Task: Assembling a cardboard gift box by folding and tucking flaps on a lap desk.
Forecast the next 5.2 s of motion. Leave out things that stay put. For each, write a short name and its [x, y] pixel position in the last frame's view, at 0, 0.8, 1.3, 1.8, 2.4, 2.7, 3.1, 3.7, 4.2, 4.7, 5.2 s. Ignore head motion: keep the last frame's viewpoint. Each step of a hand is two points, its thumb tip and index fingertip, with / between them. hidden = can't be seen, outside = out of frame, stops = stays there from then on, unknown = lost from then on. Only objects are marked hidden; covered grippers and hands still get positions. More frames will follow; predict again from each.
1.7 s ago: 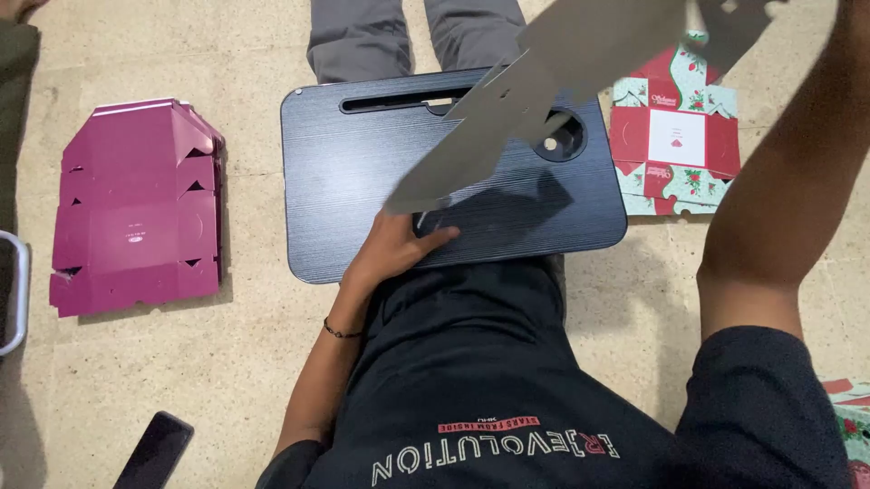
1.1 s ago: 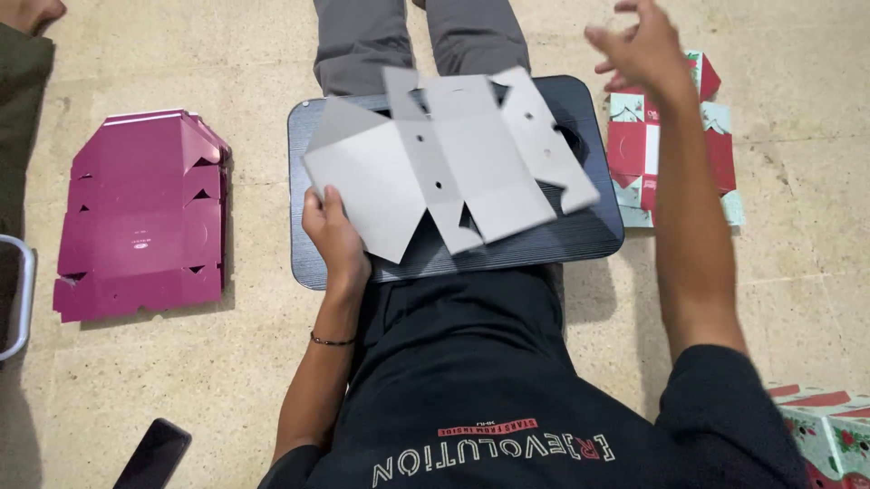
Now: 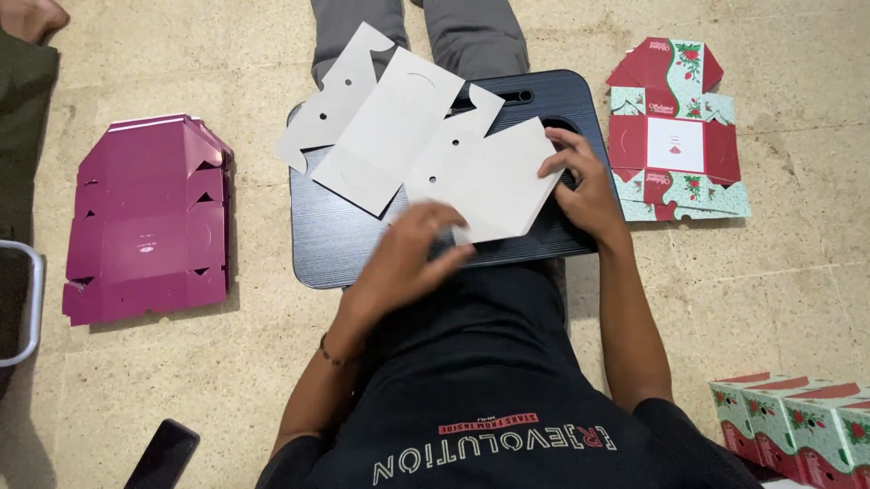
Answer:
red and mint floral cardboard gift box blank: [415, 143] [398, 178] [381, 181] [379, 182] [381, 183] [381, 181] stops
left hand: [467, 260]/[469, 236] [469, 271]/[456, 255] [474, 251]/[466, 235] [479, 250]/[466, 236] [502, 254]/[502, 200] [501, 247]/[498, 193] [490, 229]/[487, 185] [490, 227]/[488, 186] stops
right hand: [548, 179]/[539, 179] [534, 186]/[514, 160] [512, 190]/[518, 156] [499, 205]/[511, 205] [511, 165]/[540, 169] [514, 160]/[541, 167] [505, 228]/[531, 214] [500, 200]/[531, 198] [511, 152]/[542, 145] [508, 190]/[541, 186] [505, 218]/[539, 217]

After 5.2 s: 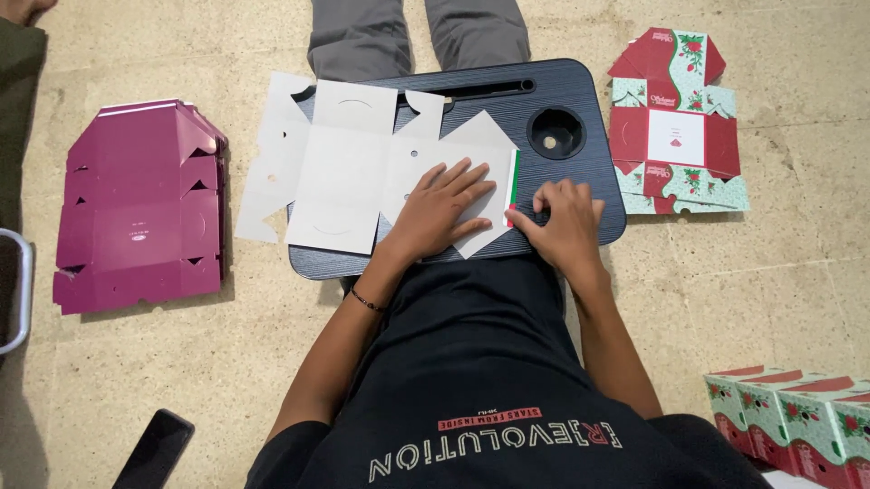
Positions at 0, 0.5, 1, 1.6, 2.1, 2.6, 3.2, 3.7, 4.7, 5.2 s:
red and mint floral cardboard gift box blank: [379, 167] [379, 169] [377, 169] [376, 169] [378, 169] [390, 168] [388, 162] [388, 171] [399, 178] [418, 166]
left hand: [493, 224]/[494, 184] [493, 224]/[494, 185] [493, 224]/[493, 186] [492, 228]/[494, 187] [495, 233]/[495, 182] [497, 204]/[497, 172] [493, 167]/[496, 178] [508, 191]/[509, 184] [473, 135]/[482, 157] [413, 169]/[408, 163]
right hand: [507, 212]/[541, 211] [513, 166]/[538, 166] [513, 161]/[539, 164] [504, 205]/[539, 205] [499, 194]/[517, 190] [539, 194]/[542, 190] [491, 198]/[504, 189] [504, 197]/[516, 214] [489, 183]/[494, 185] [474, 202]/[491, 195]

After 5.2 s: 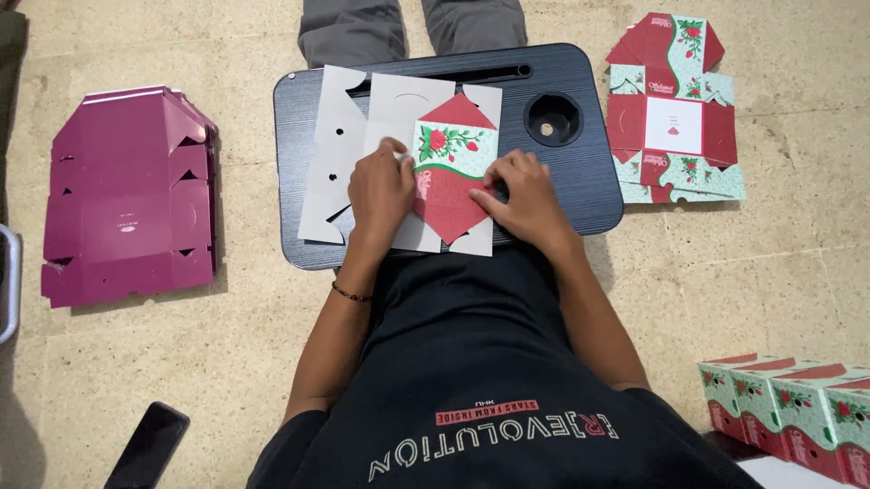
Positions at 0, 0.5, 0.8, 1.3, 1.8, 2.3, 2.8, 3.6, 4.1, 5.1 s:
left hand: [407, 160]/[402, 153] [427, 173]/[432, 153] [451, 185]/[440, 156] [454, 188]/[442, 159] [450, 191]/[442, 161] [452, 190]/[442, 159] [453, 189]/[433, 150] [450, 184]/[430, 148] [446, 188]/[429, 153] [407, 205]/[414, 175]
right hand: [470, 193]/[486, 186] [483, 136]/[509, 128] [478, 196]/[506, 174] [487, 179]/[512, 166] [487, 131]/[518, 127] [491, 151]/[520, 146] [487, 196]/[516, 195] [488, 163]/[512, 156] [490, 196]/[510, 186] [480, 134]/[460, 127]

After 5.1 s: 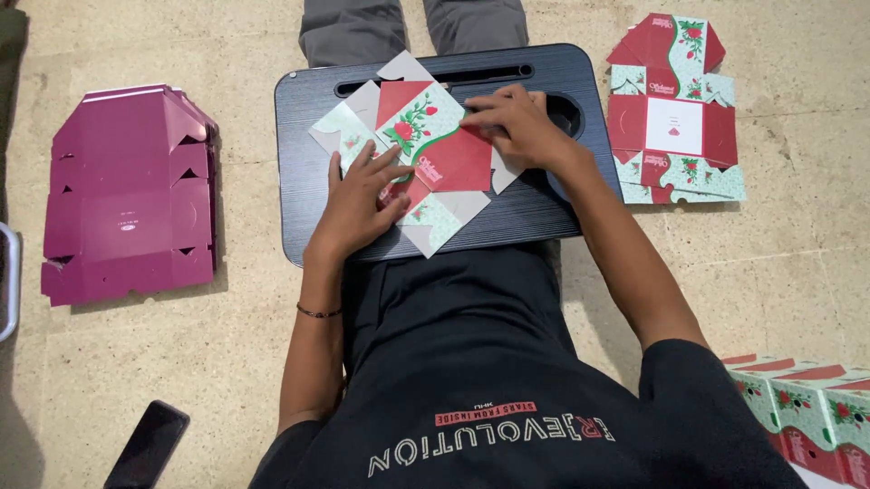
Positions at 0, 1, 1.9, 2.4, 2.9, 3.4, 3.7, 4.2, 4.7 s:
left hand: [408, 202]/[415, 173] [405, 178]/[418, 165] [451, 203]/[448, 186] [451, 200]/[454, 184] [452, 197]/[459, 177] stops
right hand: [482, 132]/[462, 125] [441, 228]/[446, 202] [497, 154]/[505, 143] [493, 141]/[521, 122] [471, 205]/[499, 176] [475, 195]/[507, 167] [469, 203]/[501, 178] [466, 194]/[500, 179] [473, 178]/[502, 174]

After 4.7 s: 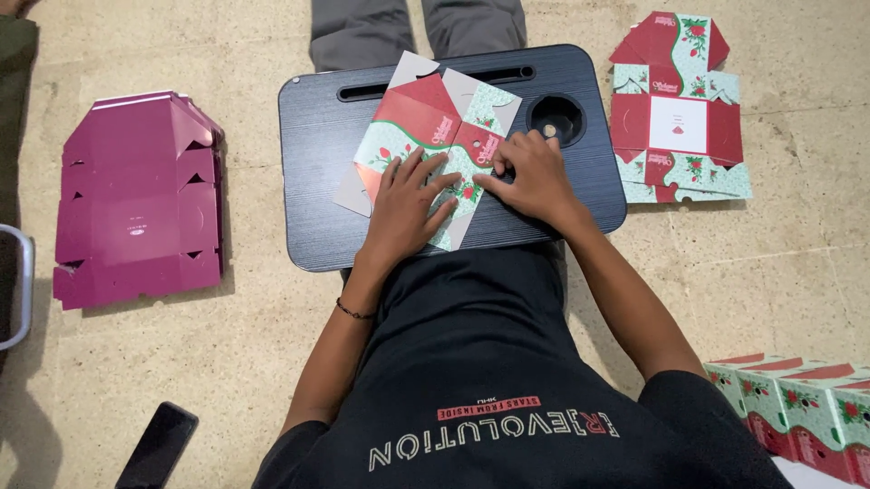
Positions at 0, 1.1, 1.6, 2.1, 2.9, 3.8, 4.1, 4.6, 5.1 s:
right hand: [475, 178]/[503, 174] [469, 202]/[497, 175] [479, 165]/[506, 159] [478, 167]/[505, 161] [477, 172]/[503, 163] [476, 172]/[502, 163] [476, 172]/[503, 163] [486, 148]/[507, 148] [484, 150]/[507, 144]

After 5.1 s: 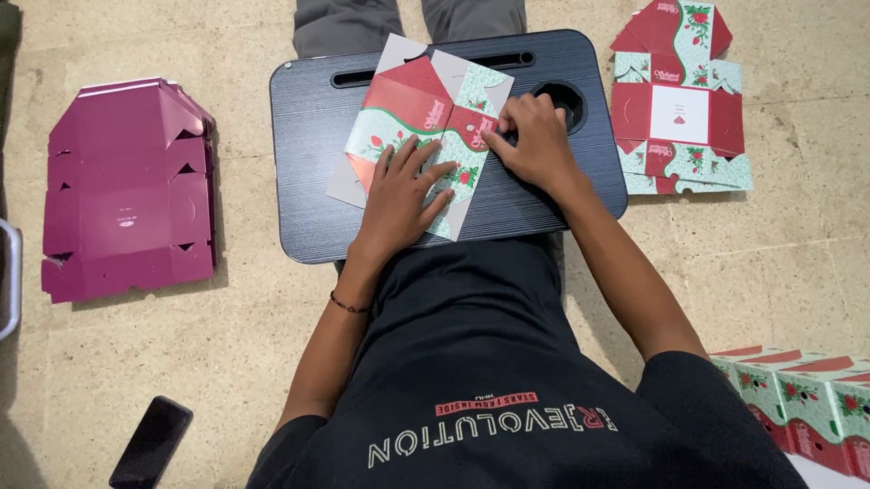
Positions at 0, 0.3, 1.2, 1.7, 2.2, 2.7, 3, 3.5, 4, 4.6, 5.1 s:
red and mint floral cardboard gift box blank: [420, 132] [420, 131] [419, 129] [428, 132] [436, 135] [462, 134] [420, 114] [411, 130] [418, 142] stops
left hand: [452, 190]/[455, 166] [451, 190]/[455, 165] [452, 190]/[455, 165] [410, 173]/[400, 130] [351, 145]/[315, 111] [347, 149]/[362, 134] [350, 154]/[368, 142] [348, 154]/[331, 137] [366, 153]/[348, 120] [371, 153]/[351, 125] [371, 151]/[355, 120]
right hand: [482, 140]/[505, 135] [471, 155]/[500, 139] [471, 164]/[497, 124] [469, 169]/[488, 122] [503, 214]/[520, 138] [569, 122]/[584, 105] [380, 182]/[365, 173] [367, 210]/[365, 186] [476, 137]/[488, 115] [473, 131]/[497, 109] [476, 158]/[489, 115]

